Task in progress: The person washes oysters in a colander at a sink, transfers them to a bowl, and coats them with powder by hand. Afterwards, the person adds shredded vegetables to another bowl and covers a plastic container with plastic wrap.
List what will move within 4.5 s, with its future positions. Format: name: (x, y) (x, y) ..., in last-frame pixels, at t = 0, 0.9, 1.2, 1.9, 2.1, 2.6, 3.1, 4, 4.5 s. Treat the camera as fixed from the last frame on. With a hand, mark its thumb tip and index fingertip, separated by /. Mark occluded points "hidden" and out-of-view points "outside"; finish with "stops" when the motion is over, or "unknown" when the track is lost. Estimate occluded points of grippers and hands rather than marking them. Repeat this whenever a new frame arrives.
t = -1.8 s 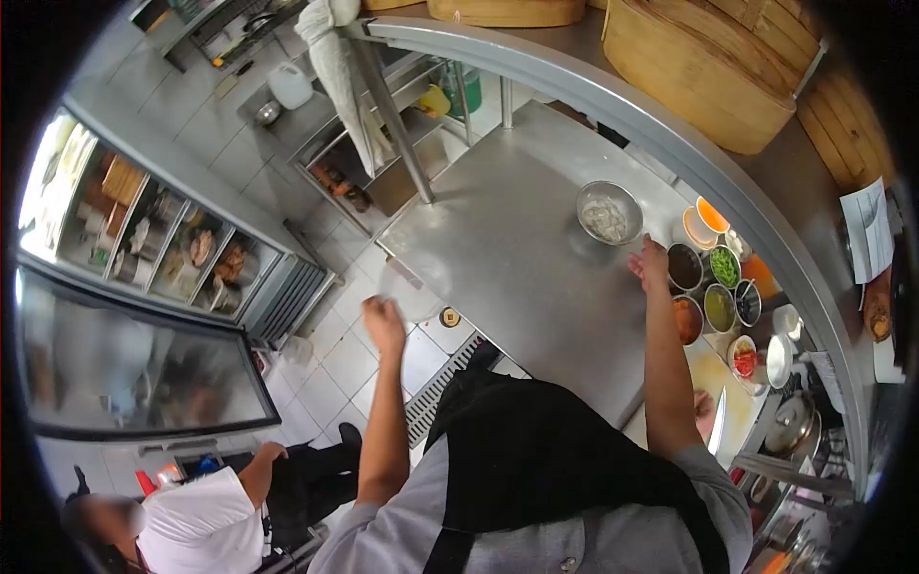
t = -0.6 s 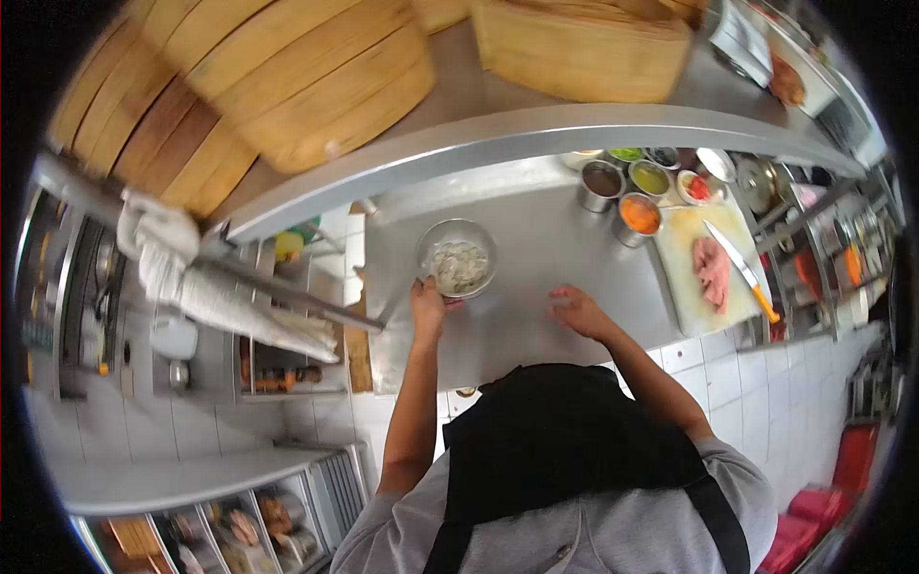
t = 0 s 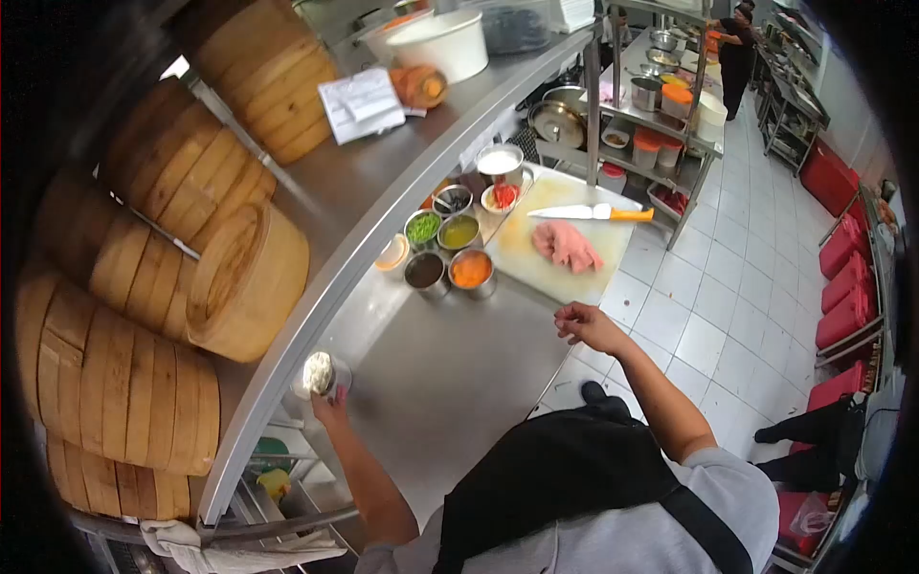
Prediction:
long paper order ticket: hidden (493, 147) (493, 155) (445, 200) (448, 196) (441, 194) (423, 206) hidden hidden
short paper order ticket: hidden (566, 62) (566, 62) (566, 62) (566, 62) (542, 102) (468, 150) hidden hidden
left hand: (315, 386)/(321, 382) (473, 184)/(465, 178) (445, 178)/(455, 180) (398, 226)/(407, 221) (416, 215)/(416, 213) (439, 195)/(422, 198) (432, 234)/(411, 241) outside outside
right hand: (561, 326)/(559, 318) (513, 128)/(496, 128) (520, 130)/(500, 131) (532, 133)/(512, 132) (585, 79)/(577, 78) (554, 91)/(547, 93) (483, 149)/(468, 145) outside outside

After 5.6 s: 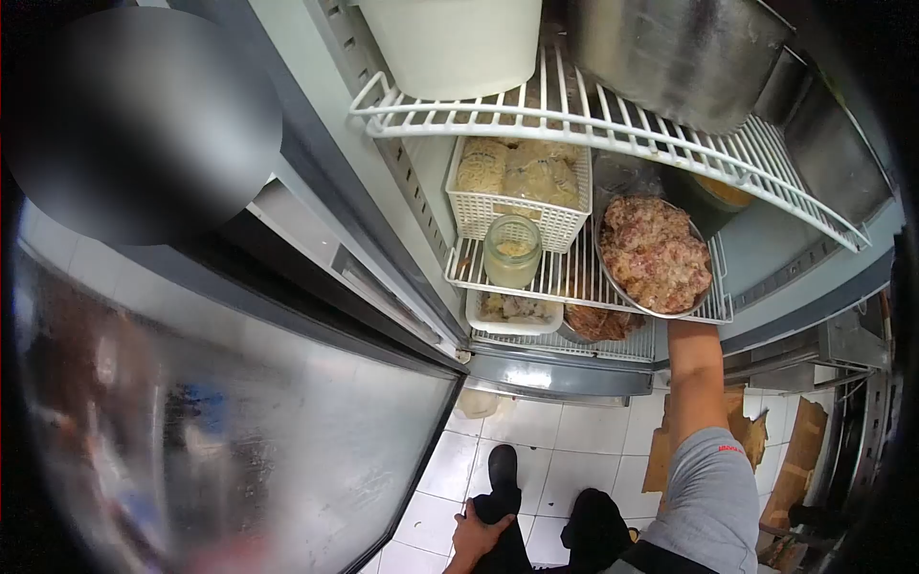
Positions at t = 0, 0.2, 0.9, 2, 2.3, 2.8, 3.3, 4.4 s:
left hand: (515, 518)/(466, 503) (523, 522)/(474, 504) (569, 545)/(550, 519) (889, 379)/(890, 375) unknown
right hand: (685, 245)/(680, 236) (687, 246)/(680, 233) (716, 397)/(715, 388) unknown

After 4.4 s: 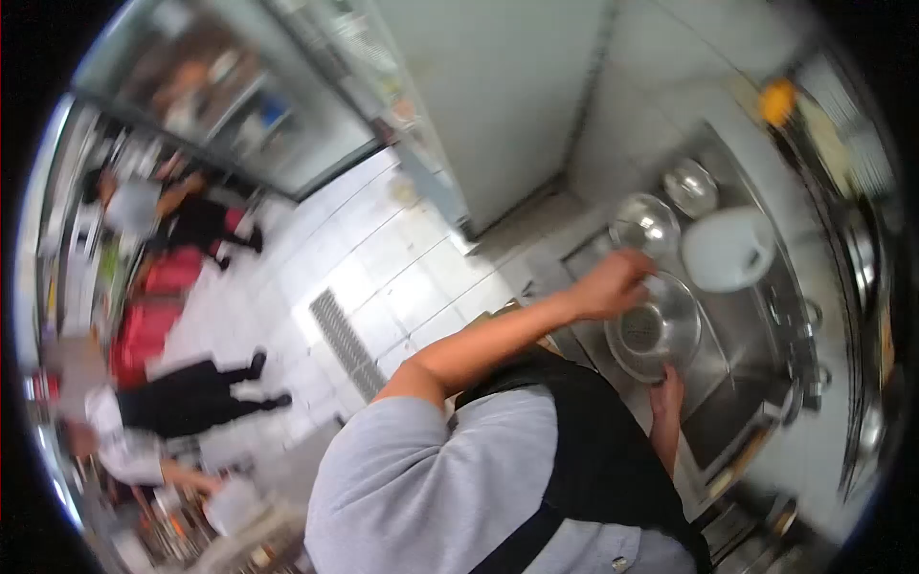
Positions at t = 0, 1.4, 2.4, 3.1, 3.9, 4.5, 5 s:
small clear plastic bag: hidden (671, 317) (637, 313) (666, 323) (658, 301) (697, 325) (795, 474)
perforated steel colander: (653, 327) (639, 315) (639, 315) (639, 315) (639, 315) (639, 315) (643, 326)
portion of raw oysters: hidden hidden (632, 329) (665, 339) (664, 338) (664, 338) (682, 357)
left hand: (640, 292)/(652, 276) (673, 324)/(680, 298) (632, 295)/(643, 286) (664, 303)/(667, 299) (620, 289)/(624, 285) (618, 282)/(616, 264) (629, 335)/(632, 318)
right hand: (671, 364)/(667, 360) (689, 321)/(693, 315) (650, 309)/(651, 299) (681, 320)/(687, 312) (679, 316)/(682, 311) (719, 329)/(727, 310) (800, 484)/(806, 484)

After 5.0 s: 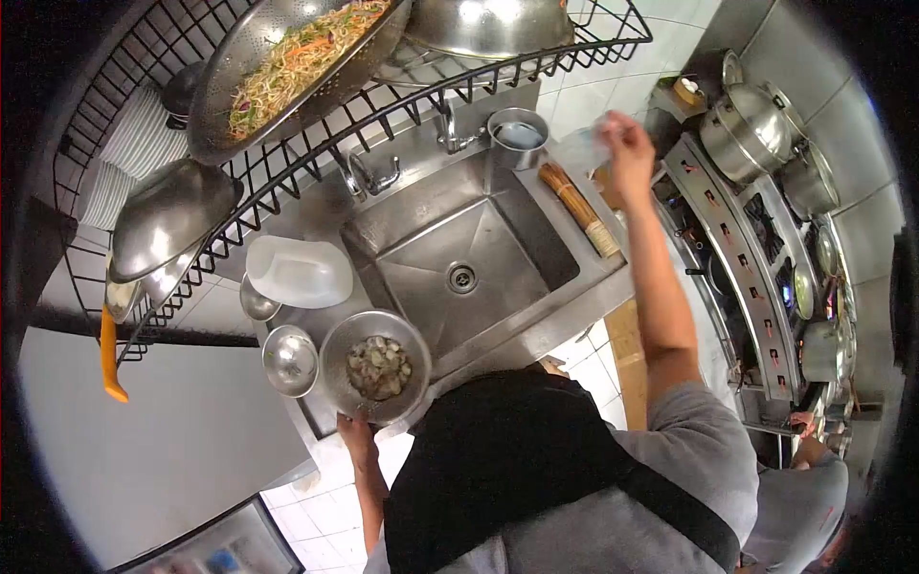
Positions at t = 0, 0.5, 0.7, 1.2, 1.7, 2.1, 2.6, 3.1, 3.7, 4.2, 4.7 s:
perforated steel colander: (375, 367) (428, 278) (433, 255) (462, 223) (465, 215) (455, 241) (471, 247) (462, 268) (462, 282) (419, 313) (404, 339)
portion of raw oysters: (378, 367) (432, 276) (432, 255) (450, 252) (447, 233) (440, 253) (455, 255) (445, 280) (455, 288) (415, 304) (379, 354)
left hand: (364, 407)/(354, 393) (399, 317)/(394, 306) (405, 289)/(400, 278) (433, 243)/(428, 235) (431, 240)/(427, 234) (417, 265)/(417, 258) (344, 357)/(358, 351) (311, 400)/(327, 394) (397, 258)/(397, 257) (377, 341)/(380, 341) (371, 380)/(372, 375)
right hand: (599, 136)/(603, 121) (476, 148)/(473, 136) (458, 176)/(455, 169) (436, 245)/(438, 238) (449, 230)/(444, 207) (489, 207)/(490, 190) (505, 247)/(502, 246) (497, 263)/(494, 264) (503, 287)/(502, 281) (474, 209)/(465, 218) (493, 132)/(483, 131)

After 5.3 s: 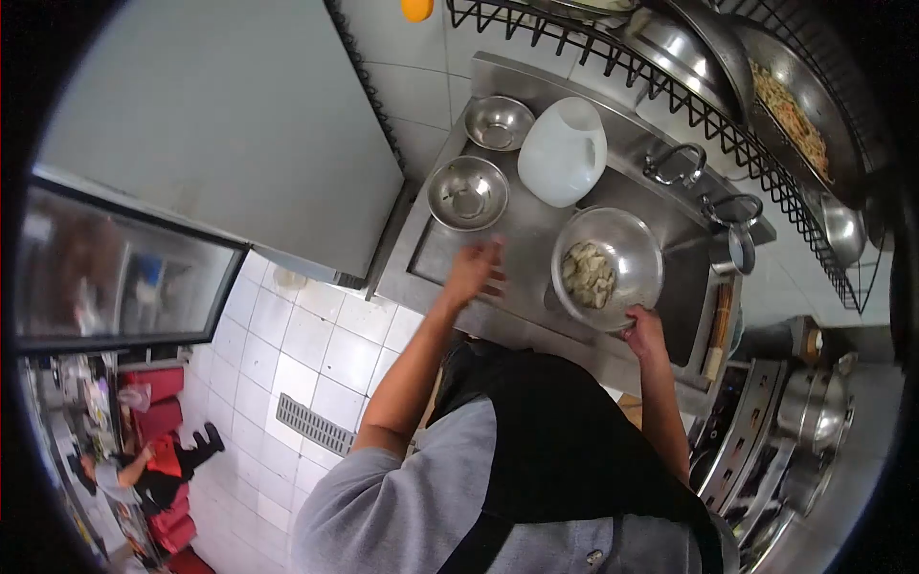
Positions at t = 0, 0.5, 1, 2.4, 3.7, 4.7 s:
perforated steel colander: (607, 268) (633, 280) (615, 254) hidden hidden hidden
steel mixing bowl: (468, 194) (472, 206) (530, 265) (505, 241) (583, 249) (796, 318)
portion of raw oysters: (587, 274) (606, 280) (605, 259) (503, 242) (581, 251) (780, 316)
left hand: (497, 240)/(494, 247) (440, 213)/(440, 219) (498, 250)/(493, 256) (466, 237)/(462, 246) (543, 232)/(536, 242) (783, 258)/(773, 269)
right hand: (626, 309)/(624, 301) (634, 325)/(637, 318) (633, 317)/(665, 290) unknown

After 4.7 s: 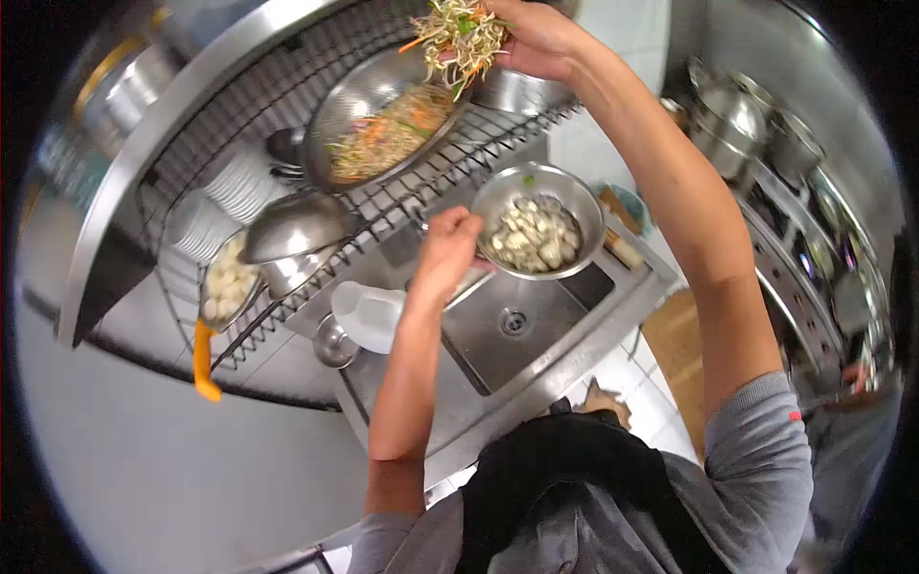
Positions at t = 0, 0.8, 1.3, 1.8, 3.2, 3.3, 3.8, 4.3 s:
steel mixing bowl: (537, 221) (678, 445) (678, 572) outside stops
handful of shredded vegetables: (459, 39) (674, 440) (677, 570) outside stops
white egg: hidden hidden hidden hidden hidden hidden (687, 488) (721, 573)
left hand: (479, 217)/(487, 231) (668, 418)/(658, 420) (687, 552)/(683, 551) (662, 500)/(660, 502) (711, 515)/(713, 516) (712, 515)/(713, 514) (694, 488)/(692, 486) (701, 526)/(697, 526)
right hand: (474, 2)/(449, 11) (679, 474)/(691, 458) outside (647, 535)/(644, 532) (597, 517)/(593, 513) (597, 520)/(594, 516) (667, 514)/(682, 518) outside

